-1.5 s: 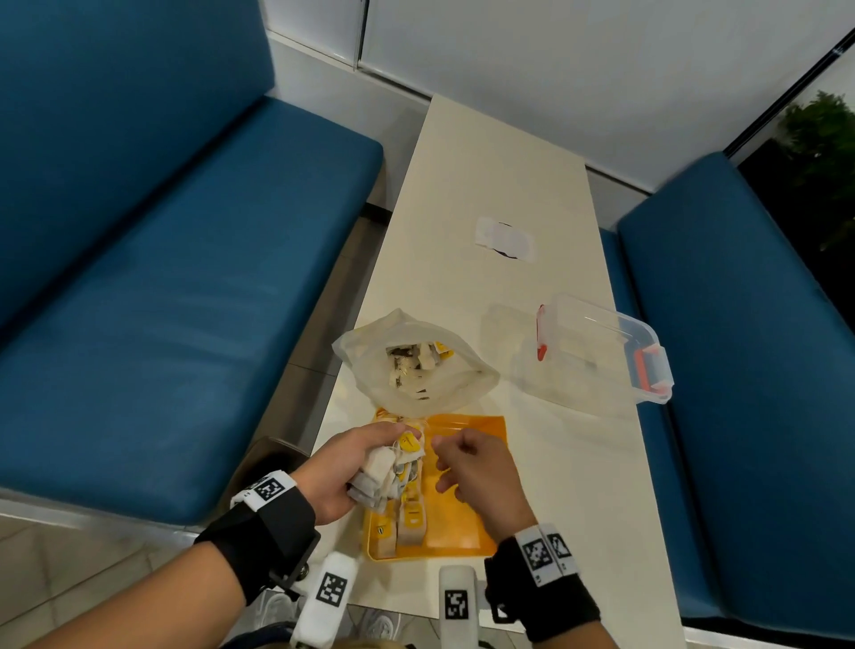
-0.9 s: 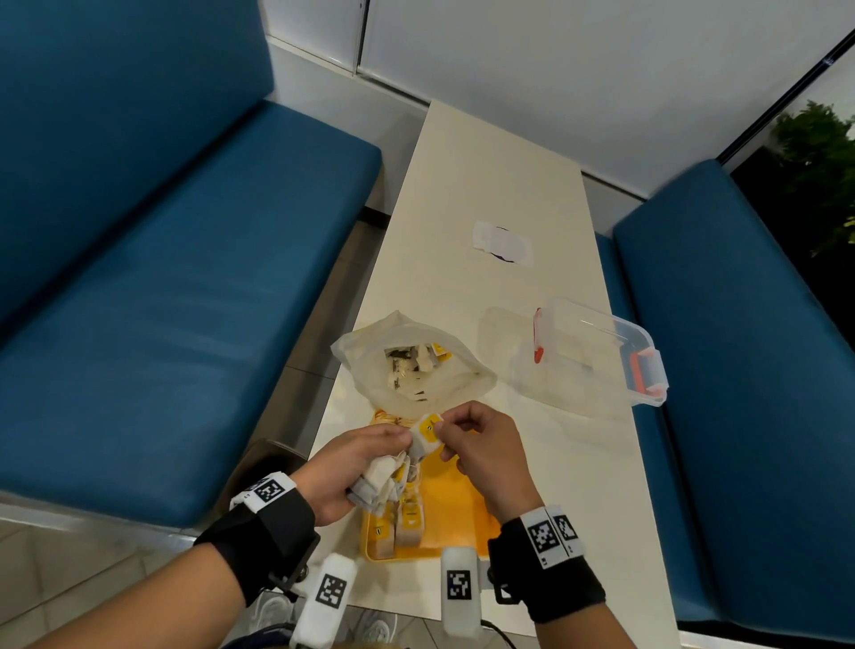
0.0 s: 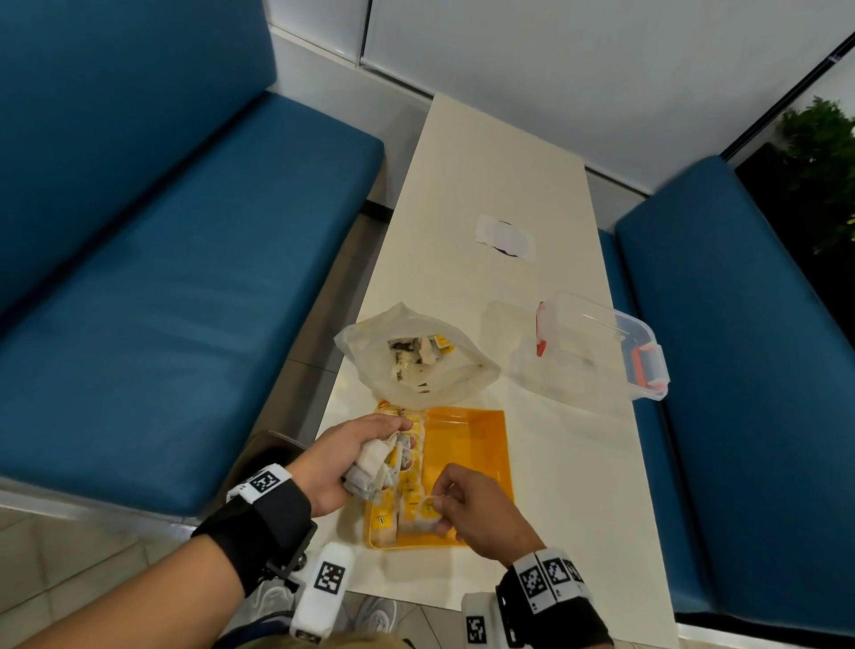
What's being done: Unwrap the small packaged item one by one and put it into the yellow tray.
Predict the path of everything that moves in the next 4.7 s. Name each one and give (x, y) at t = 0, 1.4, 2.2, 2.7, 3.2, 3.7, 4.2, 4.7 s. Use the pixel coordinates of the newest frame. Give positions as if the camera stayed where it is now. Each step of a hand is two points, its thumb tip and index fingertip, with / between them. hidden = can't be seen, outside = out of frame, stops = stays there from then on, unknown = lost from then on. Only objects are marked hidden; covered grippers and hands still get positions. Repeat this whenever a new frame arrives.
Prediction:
yellow-tagged tea bag: (427, 510) (401, 542) (397, 548) stops
yellow-tagged tea bag: hidden hidden (413, 452) (427, 457) (460, 471) (476, 428) (451, 447) (428, 447)
left hand: (399, 424)/(413, 429) (389, 430)/(407, 441) (419, 419)/(433, 441) (413, 418)/(425, 438) (420, 430)/(427, 445) (418, 431)/(426, 446) (404, 428)/(419, 447) (399, 424)/(416, 443)
right hand: (439, 499)/(436, 501) (402, 548)/(415, 529) (412, 451)/(432, 451) (435, 449)/(447, 436) (466, 454)/(452, 447) (477, 421)/(482, 423) (469, 436)/(460, 436) (446, 433)/(443, 436)

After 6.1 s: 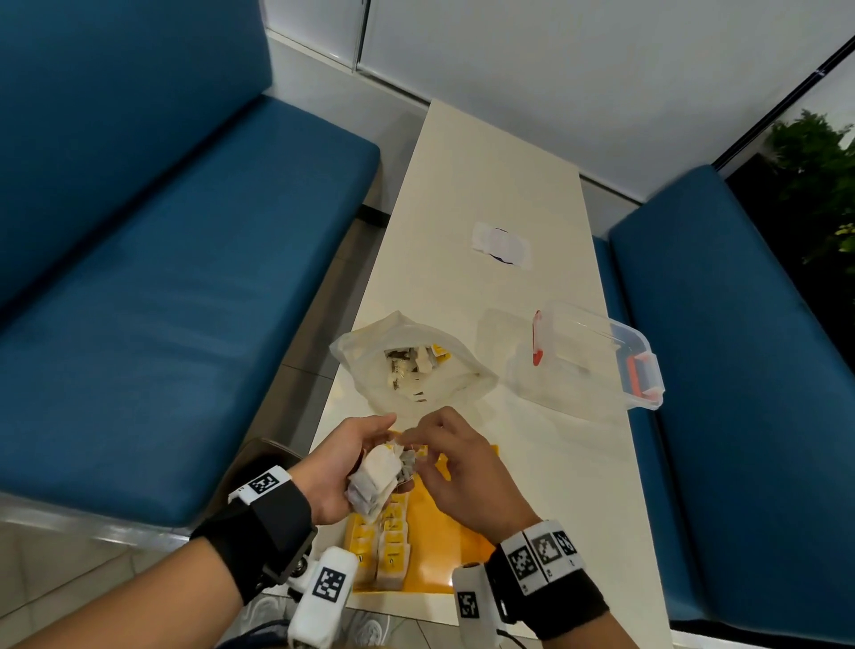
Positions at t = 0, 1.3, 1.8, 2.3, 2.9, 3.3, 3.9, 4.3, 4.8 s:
bunch of tea bags: (378, 480) (388, 483) (389, 482) (376, 491) (381, 498) (367, 489) (383, 485) stops
yellow-tagged tea bag: (407, 460) (444, 414) (467, 393) (454, 469) (444, 473) (423, 465) (431, 461) (435, 469) (432, 450)
left hand: (396, 420)/(411, 444) (414, 426)/(428, 454) (422, 437)/(428, 452) (434, 457)/(439, 441) (444, 475)/(434, 470) (422, 463)/(413, 460) (431, 444)/(425, 444) (438, 463)/(437, 455) (432, 451)/(427, 445)
right hand: (417, 462)/(397, 440) (458, 411)/(462, 413) (487, 391)/(490, 391) (449, 454)/(451, 454) (447, 466)/(448, 455) (479, 493)/(475, 495) (459, 435)/(453, 436) (447, 423)/(444, 425) (447, 453)/(449, 443)

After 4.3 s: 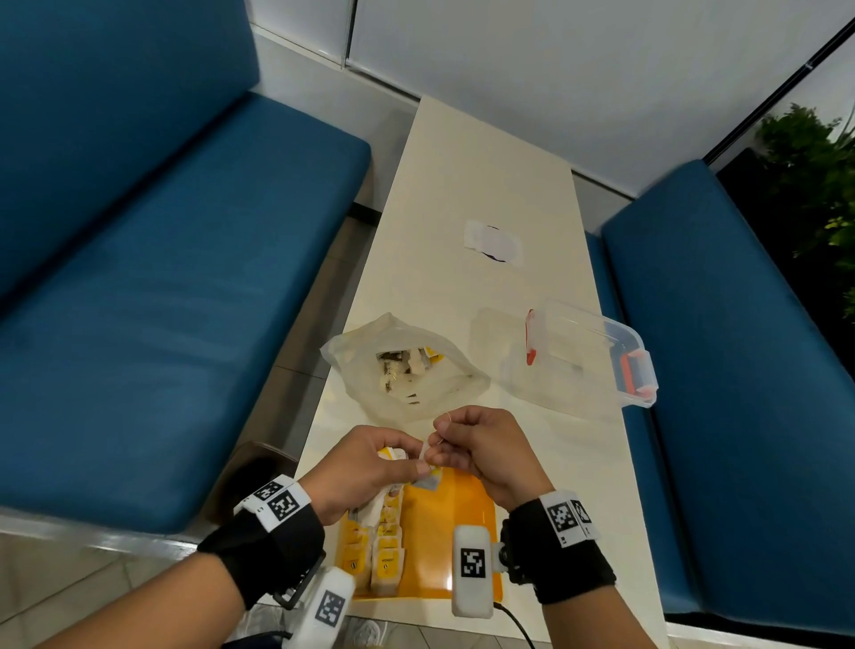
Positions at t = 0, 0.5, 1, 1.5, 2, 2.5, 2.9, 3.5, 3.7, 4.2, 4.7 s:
bunch of tea bags: (374, 498) (375, 492) (355, 484) (348, 490) (346, 489) (384, 465) (385, 489) (391, 475) (389, 474) (385, 467) (363, 458)
yellow-tagged tea bag: (427, 474) (425, 454) (430, 493) (420, 468) stops
yellow-tagged tea bag: hidden hidden hidden hidden hidden hidden (394, 478) (429, 454) (430, 451) (433, 450) (461, 457)
yellow-tagged tea bag: hidden hidden hidden hidden hidden hidden hidden hidden hidden (411, 439) (386, 425)
left hand: (430, 468)/(429, 459) (424, 456)/(419, 449) (398, 442)/(397, 432) (394, 449)/(393, 440) (395, 450)/(391, 442) (412, 414)/(416, 434) (426, 422)/(425, 442) (429, 447)/(422, 456) (432, 448)/(421, 447) (422, 437)/(415, 445) (394, 420)/(386, 433)
right hand: (439, 426)/(436, 428) (439, 457)/(441, 447) (438, 494)/(441, 491) (428, 471)/(425, 466) (422, 458)/(427, 457) (427, 462)/(418, 443) (404, 470)/(400, 469) (433, 442)/(438, 429) (436, 444)/(439, 431) (436, 446)/(440, 445) (467, 458)/(470, 458)

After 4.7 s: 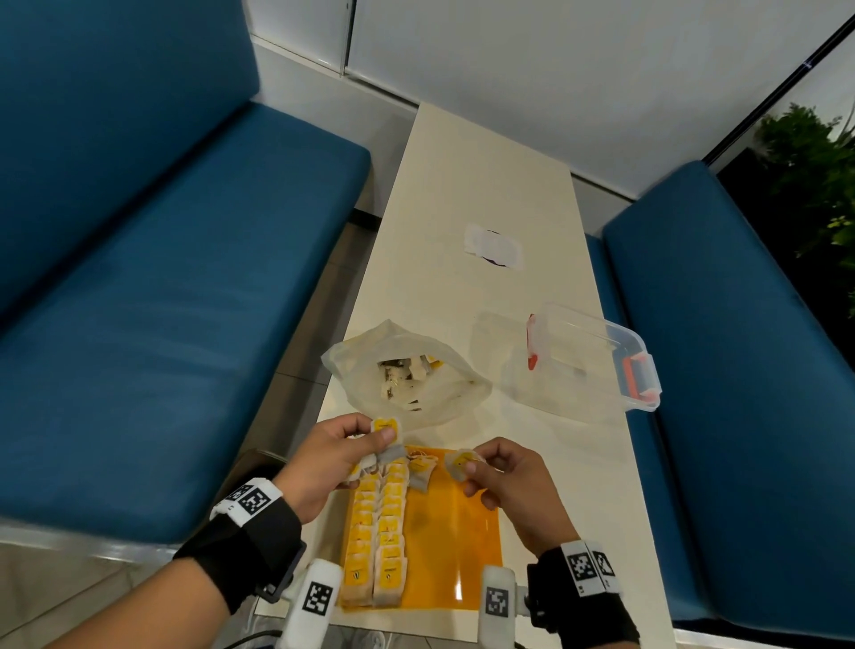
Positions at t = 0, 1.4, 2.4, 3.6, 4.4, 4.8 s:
bunch of tea bags: (363, 467) (366, 473) (377, 457) (364, 462) (366, 481) (383, 473)
yellow-tagged tea bag: (462, 464) (421, 472) stops
yellow-tagged tea bag: (386, 434) (390, 446) (408, 465) (421, 505) (416, 486) (417, 487)
left hand: (395, 428)/(386, 442) (400, 436)/(389, 448) (414, 461)/(404, 465) (395, 462)/(393, 454) (398, 445)/(392, 460) (402, 423)/(413, 452)
right hand: (468, 465)/(472, 466) (426, 476)/(425, 471) (428, 458)/(428, 441) (430, 504)/(429, 502) (421, 483)/(428, 478) (435, 465)/(429, 455)

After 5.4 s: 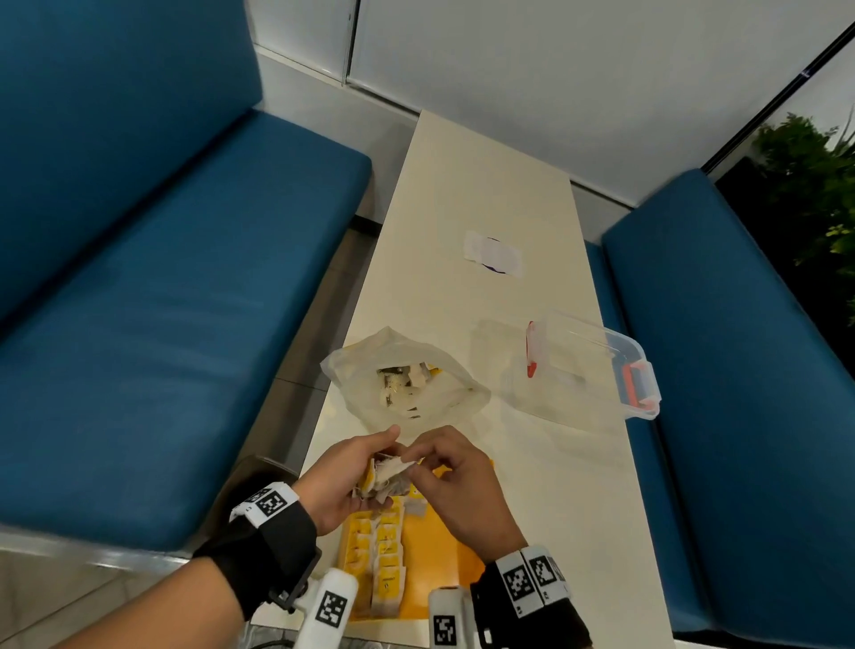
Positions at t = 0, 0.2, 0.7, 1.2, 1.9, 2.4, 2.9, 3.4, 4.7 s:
bunch of tea bags: (381, 479) (375, 473) (382, 466) (385, 478) (382, 456) (385, 479) (387, 450) (367, 448) (371, 455)
yellow-tagged tea bag: (393, 470) (404, 455) (436, 431) (423, 451) (425, 449) (430, 441) (420, 446) (424, 459) (432, 483)
left hand: (399, 427)/(411, 454) (392, 423)/(406, 448) (400, 430)/(415, 444) (413, 446)/(420, 447) (418, 460)/(422, 438) (421, 453)/(421, 446) (422, 450)/(416, 434) (388, 407)/(400, 406) (408, 462)/(403, 450)
right hand: (408, 468)/(401, 462) (424, 450)/(424, 444) (451, 418)/(449, 416) (439, 438)/(431, 438) (434, 446)/(424, 440) (439, 432)/(433, 424) (429, 431)/(433, 425) (432, 447)/(429, 446) (444, 478)/(442, 481)

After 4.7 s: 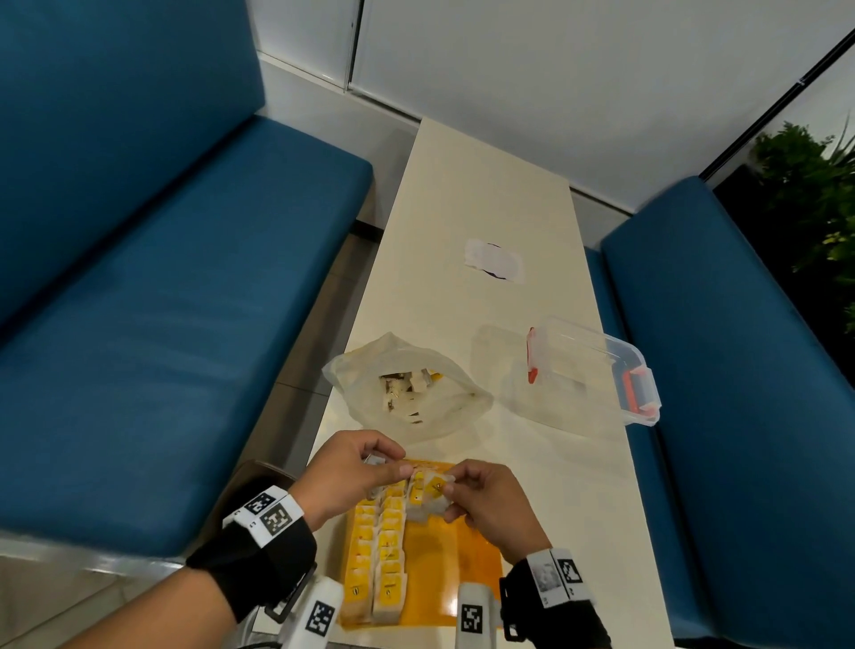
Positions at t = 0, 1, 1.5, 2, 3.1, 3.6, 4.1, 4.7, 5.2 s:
bunch of tea bags: (374, 462) (367, 482) (387, 468) (385, 484) (383, 477) (382, 477) (386, 475) (396, 484) (391, 486)
yellow-tagged tea bag: (434, 490) (414, 508) (417, 505) (419, 502) (419, 502) (419, 502) hidden hidden hidden
yellow-tagged tea bag: hidden (358, 489) (387, 476) (427, 456) (424, 531) (417, 526) stops
yellow-tagged tea bag: hidden hidden hidden hidden hidden hidden hidden (413, 468) (423, 454)
left hand: (411, 468)/(405, 456) (373, 416)/(394, 460) (384, 408)/(416, 448) (419, 452)/(422, 467) (393, 431)/(411, 457) (383, 424)/(410, 460) (378, 415)/(414, 453) (417, 442)/(422, 459) (414, 458)/(420, 466)
right hand: (446, 484)/(444, 487) (419, 496)/(423, 497) (395, 473)/(403, 480) (437, 451)/(439, 451) (430, 524)/(433, 520) (420, 519)/(425, 514) (414, 488)/(424, 488) (420, 463)/(425, 464) (430, 453)/(430, 453)

